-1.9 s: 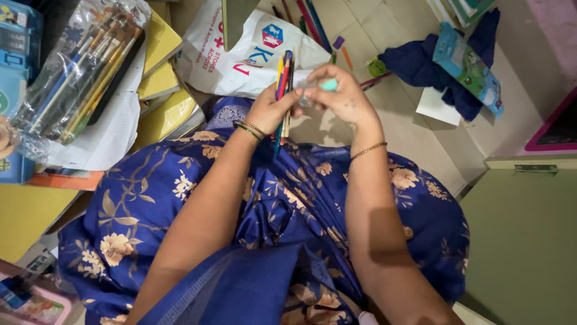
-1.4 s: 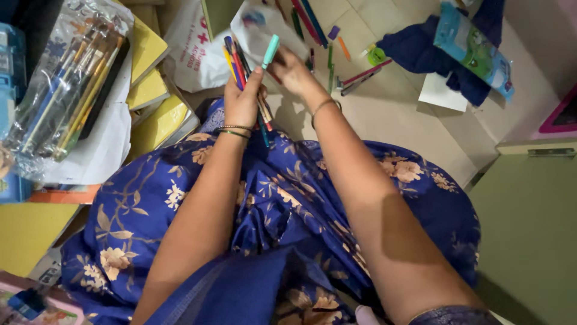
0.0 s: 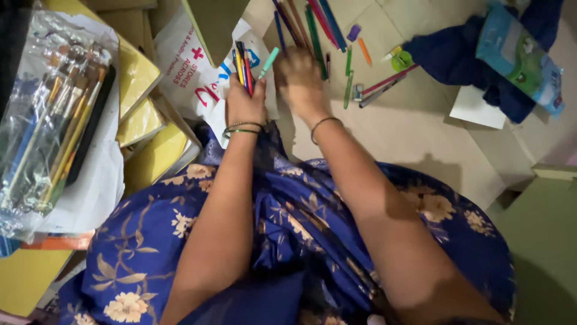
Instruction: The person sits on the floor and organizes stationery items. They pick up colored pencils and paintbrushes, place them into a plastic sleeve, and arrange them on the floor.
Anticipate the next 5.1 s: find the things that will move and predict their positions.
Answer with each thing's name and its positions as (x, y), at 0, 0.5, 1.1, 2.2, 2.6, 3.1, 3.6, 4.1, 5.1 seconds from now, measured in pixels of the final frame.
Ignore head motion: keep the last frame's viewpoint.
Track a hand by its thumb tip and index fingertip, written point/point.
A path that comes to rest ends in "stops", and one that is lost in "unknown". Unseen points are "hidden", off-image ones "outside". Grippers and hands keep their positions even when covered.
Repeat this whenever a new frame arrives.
bundle of colored pencils and pens: (245, 79) (269, 75) (271, 95) (274, 112) (276, 104) (266, 100) (262, 99) (253, 101) (250, 101)
loose group of colored pencils: (311, 25) (342, 11) (338, 75) (328, 78) stops
grey marker pen: (380, 92) (380, 92) (380, 92) (391, 93) (377, 104) (302, 91) (289, 110) (282, 113) (292, 120)
pen with mint green cap: (266, 68) (295, 64) (292, 76) (276, 80) (280, 73) (269, 69) (268, 70) (246, 68) (241, 70)
green pencils: (316, 41) (324, 69) (333, 101) (336, 97) (336, 97) hidden hidden hidden hidden
left hand: (262, 79)/(247, 82) (288, 77)/(275, 76) (292, 94)/(279, 91) (287, 98)/(285, 100) (296, 97)/(288, 93) (286, 93)/(282, 89) (280, 90)/(281, 93) (267, 87)/(266, 82) (259, 82)/(262, 78)
right hand: (284, 86)/(283, 59) (313, 27)/(327, 2) (331, 69)/(338, 54) (375, 101)/(379, 95) (366, 104)/(368, 100) (305, 96)/(298, 88) (293, 105)/(291, 98) (290, 109)/(284, 95) (275, 119)/(267, 115)

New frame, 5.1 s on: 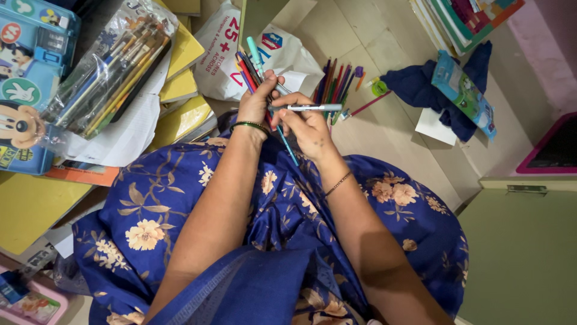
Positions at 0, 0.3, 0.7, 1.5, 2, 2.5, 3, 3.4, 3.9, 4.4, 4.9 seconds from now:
grey marker pen: (308, 107) (310, 108) (332, 109) (343, 101) (302, 121) (304, 118) (327, 114) (312, 112) (294, 109) (296, 101) (280, 97)
right hand: (283, 111)/(277, 105) (283, 113)/(276, 108) (318, 101)/(313, 92) (340, 97)/(334, 90) (279, 118)/(280, 110) (283, 113)/(285, 105) (305, 104)/(311, 102) (296, 105)/(302, 104) (304, 136)/(320, 93) (315, 95)/(310, 96) (289, 105)/(289, 112)

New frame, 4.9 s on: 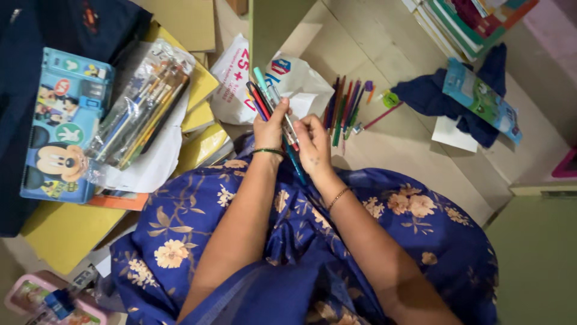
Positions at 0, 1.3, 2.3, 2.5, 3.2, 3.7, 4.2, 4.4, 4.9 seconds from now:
bundle of colored pencils and pens: (274, 116) (312, 122) (283, 116) (282, 114) (271, 114) (275, 114) (322, 118) (326, 116) (332, 122)
grey marker pen: (287, 117) hidden (289, 107) (289, 105) hidden hidden hidden hidden hidden
pen with mint green cap: (264, 90) (320, 114) (279, 98) (281, 95) (265, 97) (267, 91) (324, 103) (331, 101) (336, 102)
green pencils: hidden hidden (344, 118) (345, 117) (315, 109) (287, 124) (328, 119) (334, 121) (342, 123)
left hand: (285, 99)/(285, 104) (319, 136)/(317, 123) (306, 114)/(294, 119) (306, 113)/(295, 119) (293, 107)/(288, 114) (296, 112)/(286, 113) (328, 133)/(296, 91) (329, 134)/(292, 92) (337, 149)/(302, 91)
right hand: (297, 124)/(298, 130) (295, 133)/(311, 94) (338, 139)/(345, 136) (342, 141)/(349, 130) (316, 132)/(315, 133) (296, 149)/(299, 151) (303, 127)/(300, 122) (308, 126)/(305, 121) (317, 128)/(314, 121)

